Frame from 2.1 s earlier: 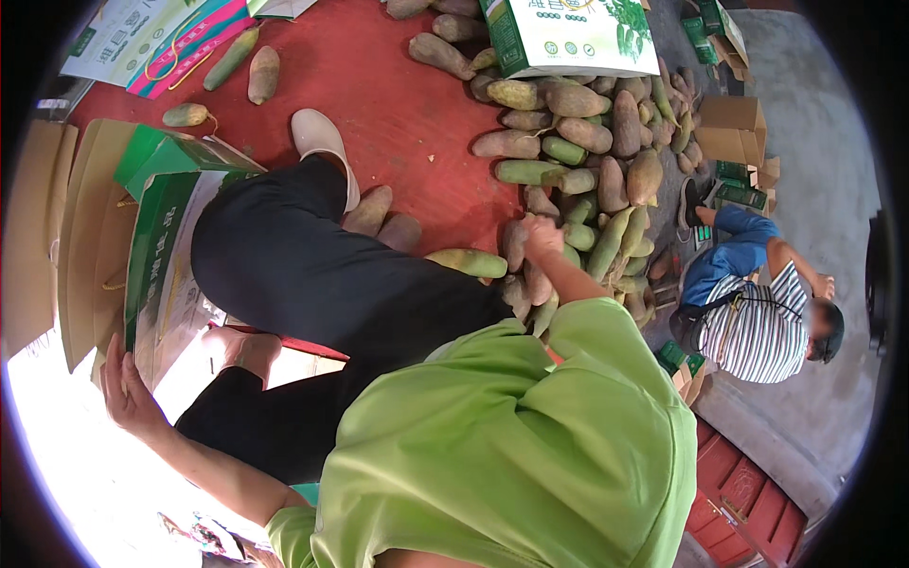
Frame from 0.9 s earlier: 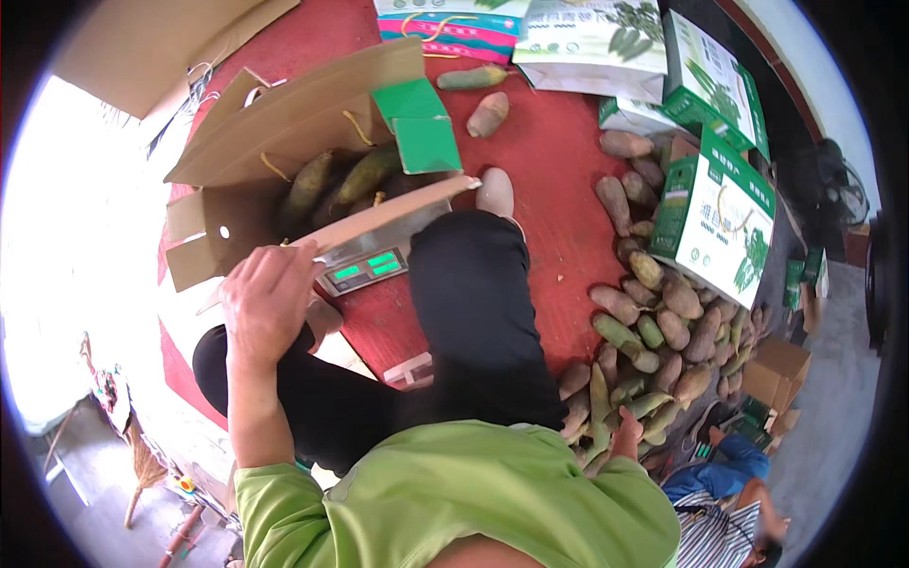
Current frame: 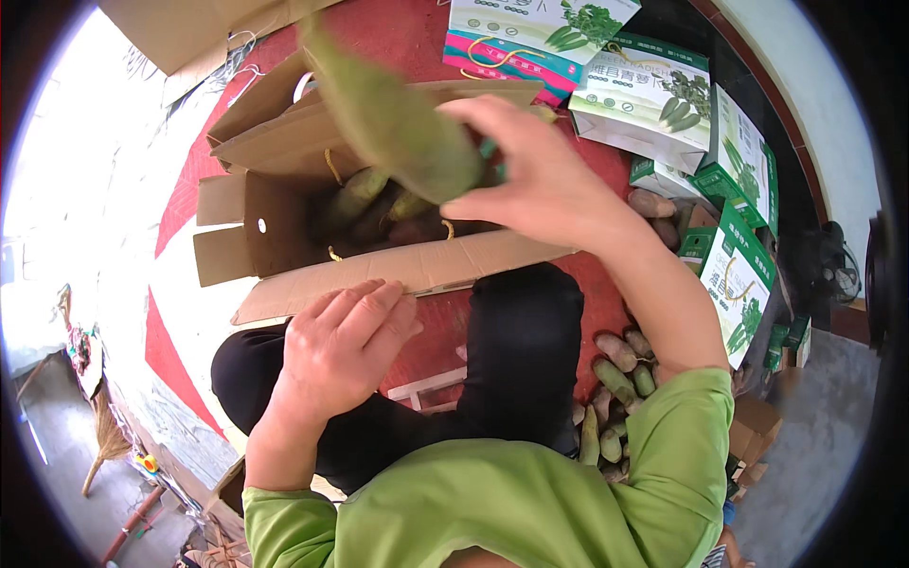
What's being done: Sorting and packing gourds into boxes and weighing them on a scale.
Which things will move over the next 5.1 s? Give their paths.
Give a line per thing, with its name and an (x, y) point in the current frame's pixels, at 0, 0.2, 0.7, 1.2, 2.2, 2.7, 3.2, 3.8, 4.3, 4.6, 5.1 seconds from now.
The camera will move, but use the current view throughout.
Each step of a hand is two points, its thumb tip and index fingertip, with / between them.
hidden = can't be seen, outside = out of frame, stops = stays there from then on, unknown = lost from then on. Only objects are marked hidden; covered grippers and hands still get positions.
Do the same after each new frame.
tapered green gourd: (398, 121) (379, 188) hidden hidden hidden hidden hidden hidden hidden hidden hidden
smooth pale green gourd: hidden hidden hidden hidden (638, 456) (633, 455) (617, 405) (577, 148) (331, 187) (384, 233) hidden
left hand: (406, 329)/(404, 303) (405, 323)/(406, 300) (380, 286)/(391, 262) (314, 228)/(324, 204) (291, 224)/(294, 200) (315, 242)/(326, 223) (362, 291)/(355, 273) (358, 293)/(357, 277) (376, 286)/(364, 271) (368, 284)/(359, 270) (300, 250)/(309, 233)
right hand: (456, 201)/(446, 123) (451, 210)/(432, 164) (600, 269)/(601, 254) (558, 396)/(560, 391) (623, 449)/(626, 457) (627, 446)/(622, 447) (600, 418)/(603, 416) (611, 229)/(619, 162) (423, 202)/(396, 140) (426, 194)/(410, 114) (612, 350)/(615, 344)

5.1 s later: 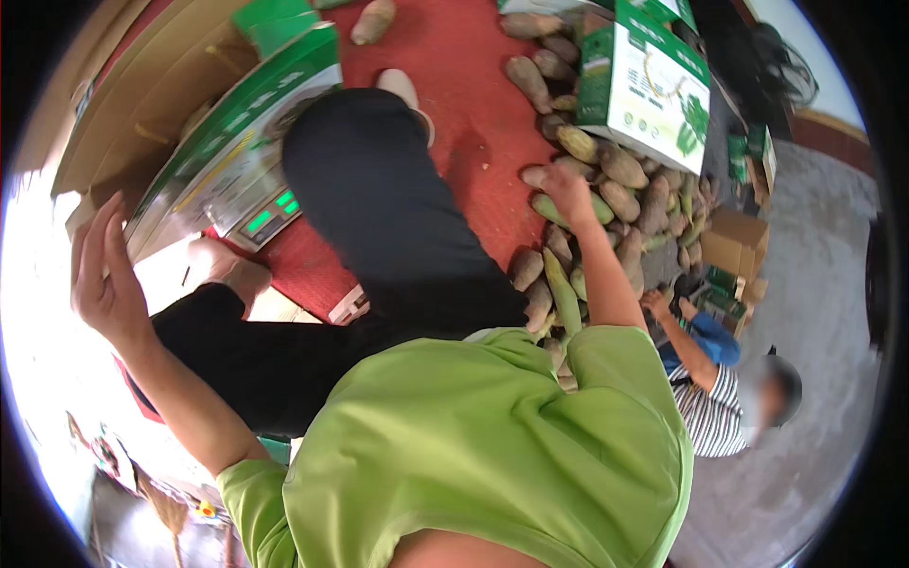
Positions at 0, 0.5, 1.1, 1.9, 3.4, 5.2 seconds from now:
stubby green gourd: hidden (591, 294) (611, 289) (548, 127) (227, 107) (227, 107)
left hand: (118, 209)/(121, 191) (100, 201)/(105, 183) (121, 182)/(121, 172) (146, 185)/(142, 181) (33, 282)/(33, 264) (102, 209)/(133, 202)
right hand: (546, 183)/(548, 176) (557, 287)/(560, 277) (585, 288)/(586, 269) (583, 147)/(598, 114) outside outside/(331, 15)

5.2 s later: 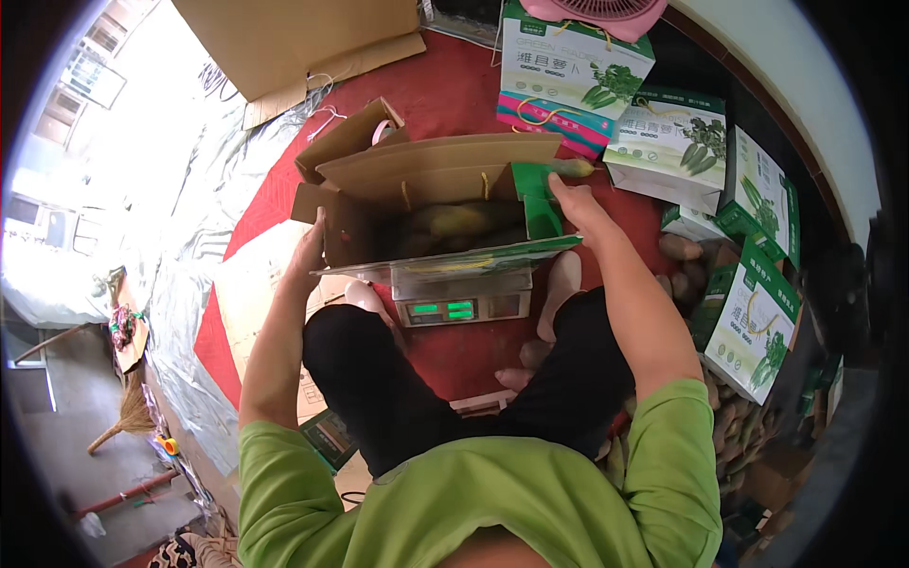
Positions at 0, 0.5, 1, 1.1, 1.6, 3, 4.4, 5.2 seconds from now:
green and white cardboard gift box: (438, 213) (336, 234) (237, 354) (245, 376) (272, 420) hidden hidden (249, 409)
green and white cardboard gift box: (747, 321) (747, 321) (747, 321) (747, 321) (747, 321) (752, 325) (757, 346) (766, 251)
left hand: (322, 210)/(343, 225) (231, 255)/(261, 260) (183, 391)/(198, 381) (191, 406)/(206, 397) (221, 443)/(236, 444) (427, 274)/(433, 258) (440, 281)/(448, 267) (432, 273)/(435, 255)
right hand: (553, 174)/(551, 194) (448, 150)/(446, 169) (276, 288)/(294, 301) (282, 309)/(297, 320) (297, 355)/(308, 364) (696, 297)/(700, 300) (736, 308)/(740, 306) (846, 301)/(850, 294)

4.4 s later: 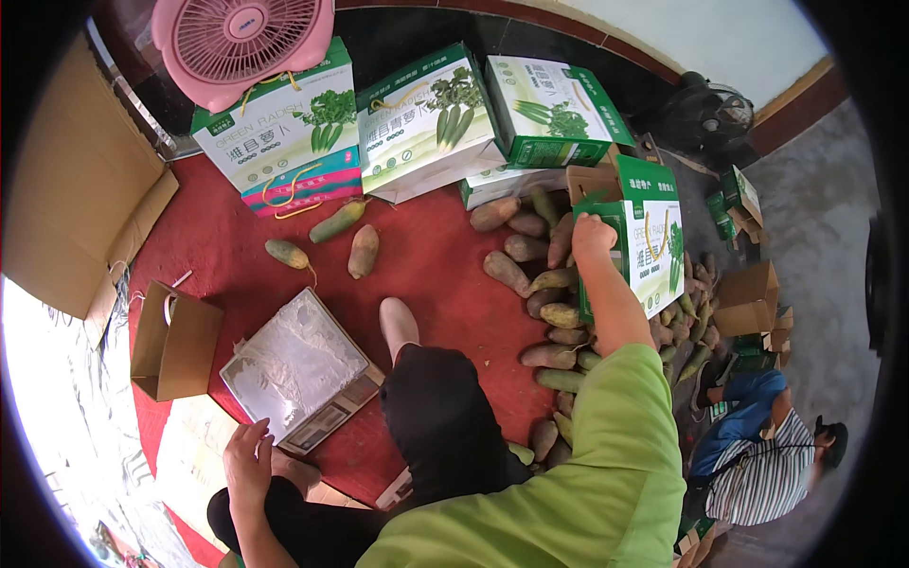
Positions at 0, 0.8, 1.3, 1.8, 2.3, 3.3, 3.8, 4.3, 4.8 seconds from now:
green and white cardboard gift box: (635, 244) (564, 182) (170, 355) (211, 383) (222, 382) (244, 371) stops
long pointed green gourd: hidden (578, 443) (578, 443) (578, 443) (578, 443) (578, 443) (574, 432) (569, 428) (535, 374)
left hand: (267, 440)/(265, 424) (253, 442)/(245, 425) (187, 451)/(123, 449) (197, 475)/(181, 481) (231, 447)/(222, 437) (223, 435)/(218, 431) (219, 437)/(215, 433) (220, 440)/(215, 426) (233, 444)/(232, 434)
right hand: (586, 230)/(590, 224) (714, 173)/(716, 163) (239, 385)/(215, 399) (264, 324)/(244, 328) (413, 302)/(407, 295) (483, 427)/(483, 427) (582, 439)/(589, 427) (577, 446)/(586, 431) (540, 400)/(551, 377)

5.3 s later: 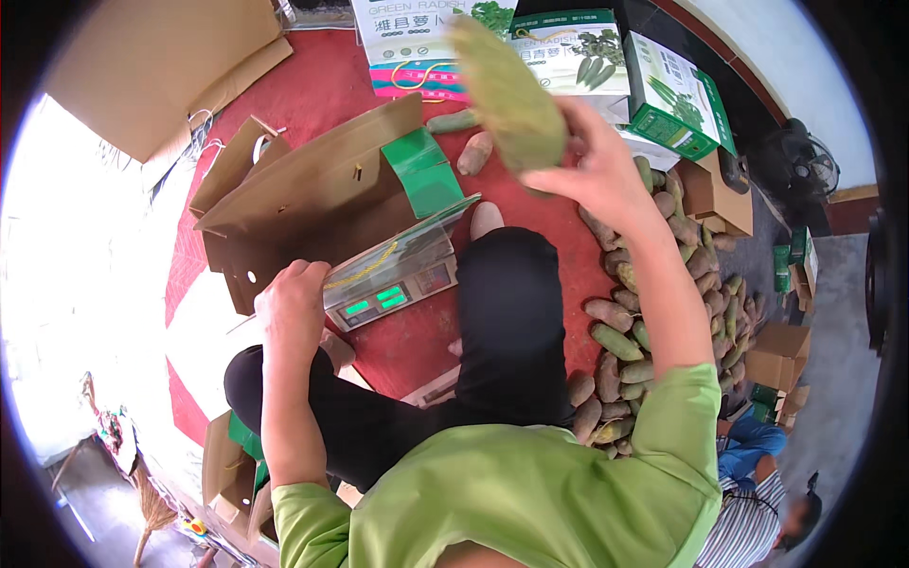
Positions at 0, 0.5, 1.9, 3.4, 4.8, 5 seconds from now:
long pointed green gourd: (507, 99) (305, 246) hidden (357, 211) hidden hidden
yellow-green gourd: hidden hidden (534, 387) (426, 108) hidden hidden
left hand: (318, 277)/(322, 271) (314, 280)/(320, 271) (292, 258)/(290, 249) (332, 299)/(337, 278) (313, 266)/(316, 254) (309, 261)/(306, 250)
right hand: (530, 181)/(532, 107) (358, 233)/(348, 220) (551, 400)/(557, 390) (528, 166)/(541, 90) (539, 312)/(538, 306) (536, 370)/(535, 370)

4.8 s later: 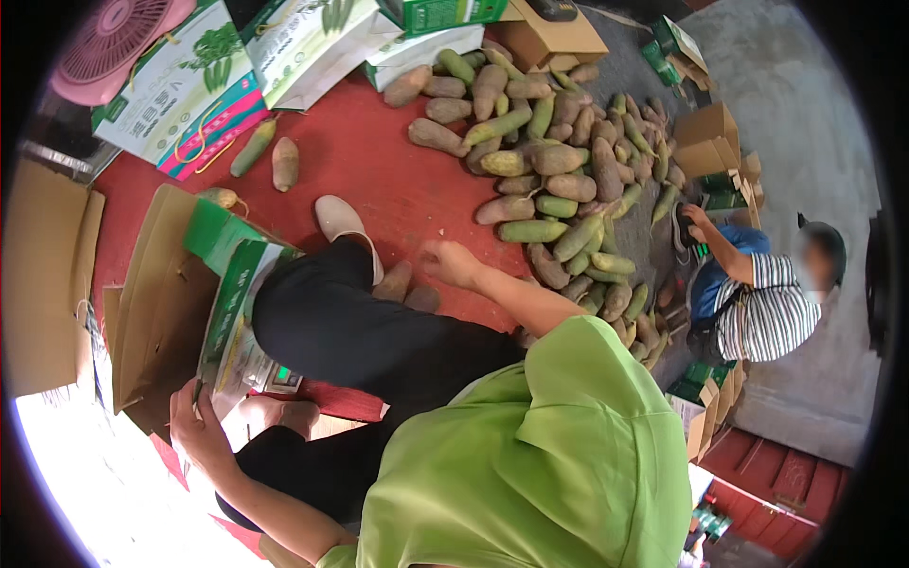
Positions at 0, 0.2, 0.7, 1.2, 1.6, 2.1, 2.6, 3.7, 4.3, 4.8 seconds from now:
dusty green gourd: (577, 237) (577, 237) (577, 237) (580, 235) (560, 232) (482, 261) (467, 270) hidden hidden hidden
left hand: (199, 392)/(195, 381) (196, 389)/(189, 382) (189, 391)/(182, 385) (184, 397)/(174, 391) (184, 401)/(173, 394) (188, 398)/(182, 397) (213, 403)/(207, 399) (208, 392)/(205, 390) (197, 388)/(193, 384) (187, 394)/(178, 392)
right hand: (425, 266)/(421, 260) (472, 308)/(473, 308) (534, 270)/(535, 268) (557, 246)/(557, 253) (530, 239)/(529, 242) (495, 271)/(496, 246) (499, 282)/(494, 255) (176, 352)/(163, 342) (506, 276)/(506, 273) (531, 307)/(540, 294)

